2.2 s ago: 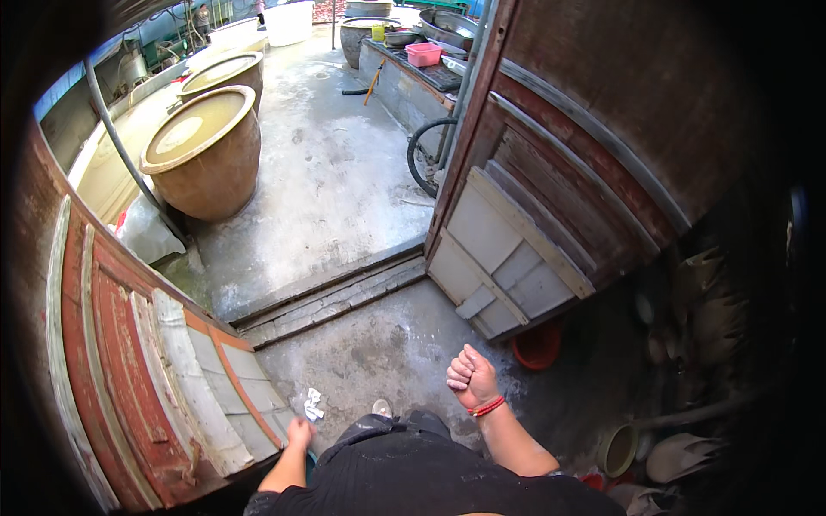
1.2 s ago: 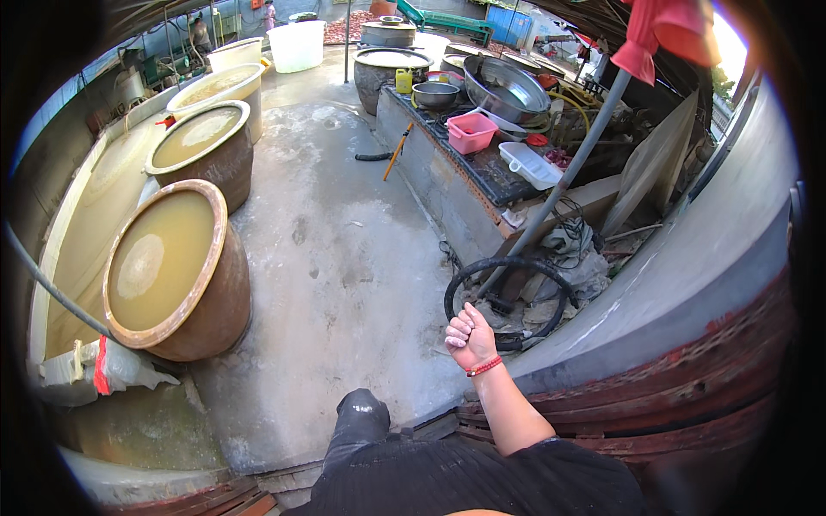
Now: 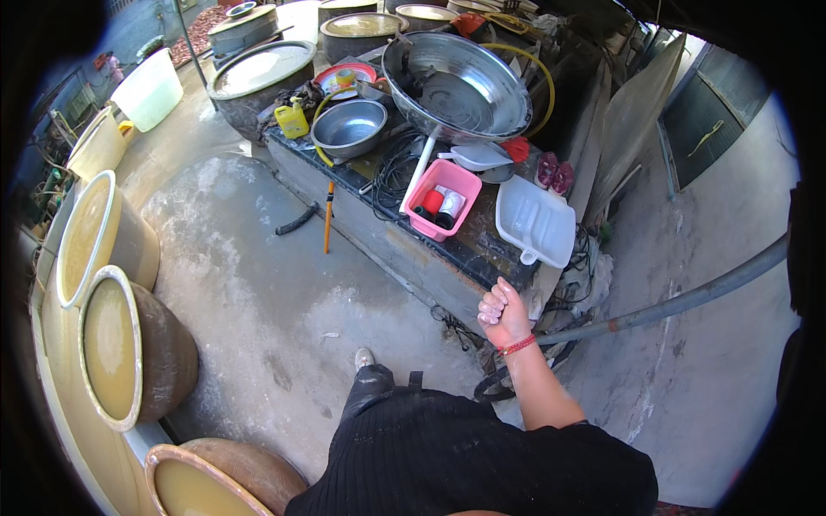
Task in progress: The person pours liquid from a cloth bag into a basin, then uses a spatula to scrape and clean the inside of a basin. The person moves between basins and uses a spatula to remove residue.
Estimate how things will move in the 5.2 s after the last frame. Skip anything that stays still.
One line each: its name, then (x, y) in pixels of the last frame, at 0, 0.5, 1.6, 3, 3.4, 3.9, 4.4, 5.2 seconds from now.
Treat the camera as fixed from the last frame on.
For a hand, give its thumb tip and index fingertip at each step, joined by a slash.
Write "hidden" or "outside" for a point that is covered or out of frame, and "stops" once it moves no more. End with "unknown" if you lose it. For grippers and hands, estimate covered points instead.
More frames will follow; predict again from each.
dark metal spatula: (416, 85) (416, 85) (405, 110) (447, 429) outside outside outside outside
left hand: (318, 461)/(321, 462) (306, 138)/(308, 136) (429, 90)/(423, 90) (437, 443)/(443, 454) outside outside outside outside
right hand: (501, 278)/(507, 303) (509, 203)/(509, 221) (476, 239)/(456, 235) (468, 464)/(459, 471) outside outside outside unknown

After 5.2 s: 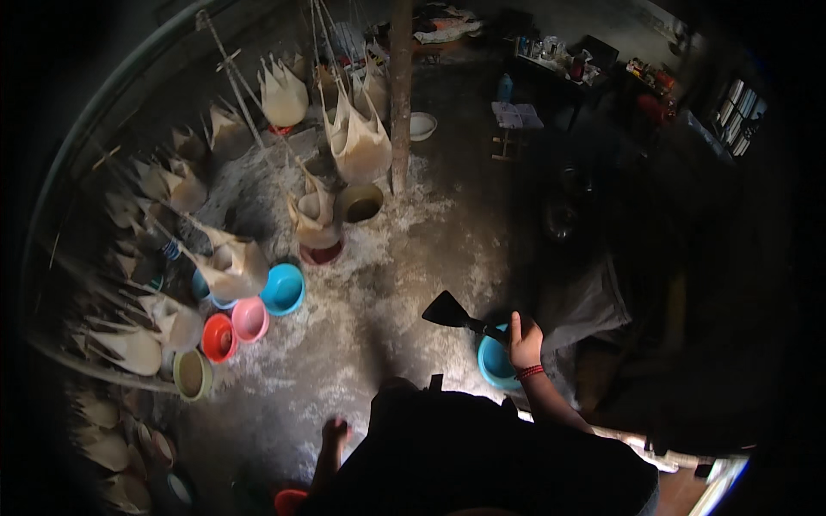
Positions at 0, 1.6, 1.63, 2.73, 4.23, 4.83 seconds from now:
dark metal spatula: (465, 320) (487, 74) (487, 72) (449, 60) (411, 68) (406, 79)
small wooden stool with patterned cushion: (515, 123) (515, 123) (515, 123) hidden (477, 114) (481, 111)
left hand: (350, 422)/(347, 426) (432, 108)/(432, 110) (432, 105)/(432, 107) (496, 113)/(496, 117) (461, 99)/(461, 100) (459, 106)/(459, 108)
right hand: (515, 313)/(516, 328) (509, 69)/(508, 75) (508, 67)/(507, 72) (454, 44)/(457, 49) (406, 52)/(413, 55) (402, 66)/(408, 67)

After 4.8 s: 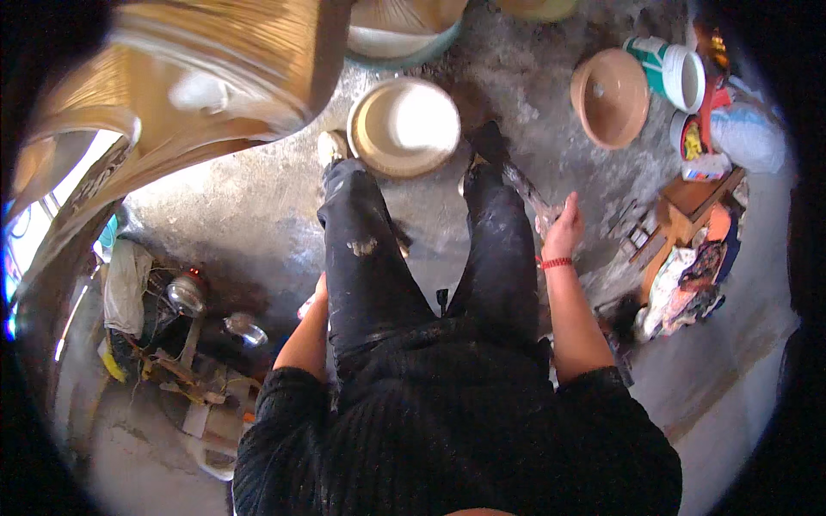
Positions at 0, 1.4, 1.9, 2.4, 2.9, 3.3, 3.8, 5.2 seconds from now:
dark metal spatula: (511, 174) (448, 176) (455, 153) (451, 143) (445, 137) (441, 154) (440, 148) (525, 176)
small wooden stool with patterned cushion: (311, 303) (394, 276) (432, 247) (437, 233) (437, 220) (428, 224) stops
beige basin with SANLI lettering on the rim: (404, 126) (404, 126) (404, 126) (404, 126) (404, 126) (404, 126) (405, 127) (487, 176)
left hand: (343, 270)/(346, 264) (379, 305)/(376, 296) (408, 283)/(407, 275) (423, 280)/(422, 274) (428, 266)/(426, 264) (419, 231)/(432, 219) (382, 159)/(383, 160) (412, 166)/(412, 158)
right hand: (576, 194)/(560, 212) (492, 191)/(489, 208) (495, 159)/(497, 178) (491, 139)/(495, 158) (485, 132)/(492, 148) (478, 148)/(483, 164) (490, 155)/(487, 171) (537, 202)/(537, 194)

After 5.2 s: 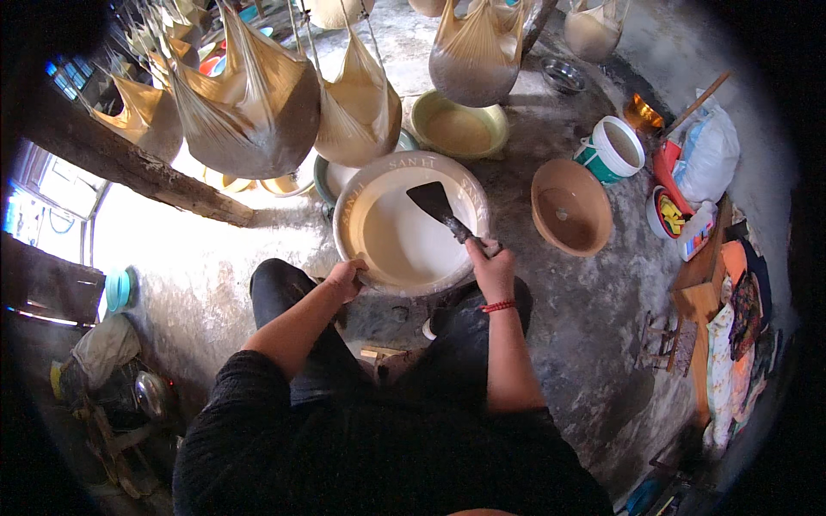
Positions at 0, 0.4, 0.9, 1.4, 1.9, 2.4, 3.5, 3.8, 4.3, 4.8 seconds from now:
dark metal spatula: (448, 218) (481, 179) (463, 141) (451, 139) (445, 153) (441, 155) (405, 128) (386, 94) (357, 85) (348, 72)
beige basin with SANLI lettering on the rim: (412, 223) (424, 178) (416, 147) (406, 144) stops
left hand: (366, 266)/(368, 263) (381, 223)/(381, 224) (385, 194)/(389, 197) (384, 188)/(389, 189) stops
right hand: (470, 241)/(474, 245) (509, 197)/(518, 197) (486, 143)/(504, 139) (464, 128)/(486, 122) (458, 152)/(478, 148) (451, 158)/(467, 156) (412, 134)/(423, 127) (394, 102)/(403, 90) (366, 89)/(367, 86) (364, 71)/(365, 67)

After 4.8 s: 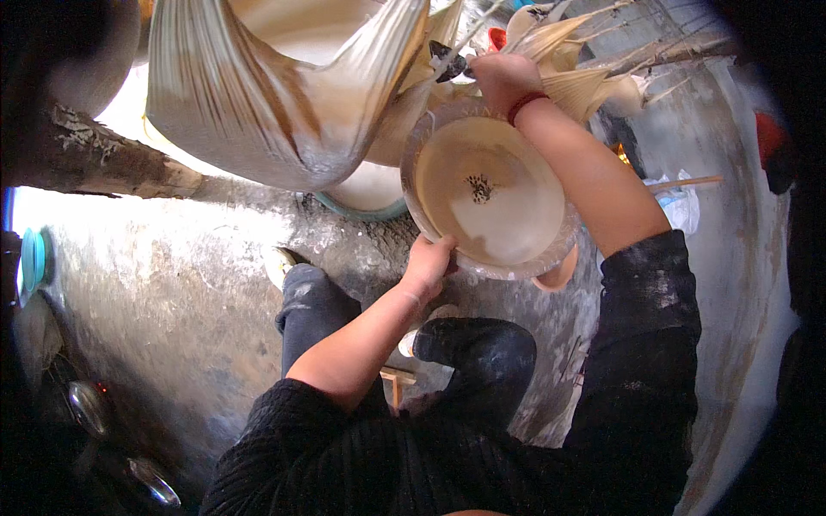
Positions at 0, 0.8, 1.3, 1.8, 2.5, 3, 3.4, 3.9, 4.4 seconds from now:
dark metal spatula: (452, 63) (518, 219) (514, 219) (489, 216) (490, 202) (522, 154) (468, 79) (464, 73) (536, 167)
left hand: (454, 236)/(451, 231) (442, 240)/(440, 232) (439, 243)/(438, 235) (436, 241)/(437, 236) (442, 238)/(440, 231) stops
right hand: (479, 78)/(478, 70) (549, 228)/(551, 215) (544, 231)/(542, 216) (506, 225)/(505, 213) (492, 210)/(497, 203) (528, 165)/(529, 156) (483, 91)/(478, 75) (485, 90)/(487, 81) (574, 183)/(566, 164)

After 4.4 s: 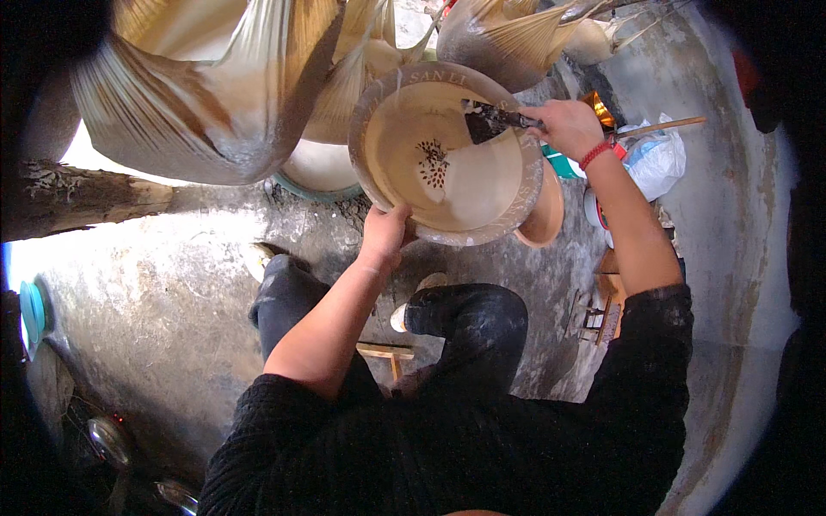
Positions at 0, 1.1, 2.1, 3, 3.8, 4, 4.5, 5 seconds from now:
dark metal spatula: (494, 119) (503, 149) (496, 170) (447, 142) (487, 162) (487, 157) (483, 133) (455, 134)
right hand: (538, 130)/(527, 112) (529, 158)/(532, 146) (528, 172)/(527, 157) (462, 149)/(469, 139) (518, 179)/(524, 169) (516, 169)/(522, 161) (504, 142)/(506, 132) (491, 132)/(475, 120)

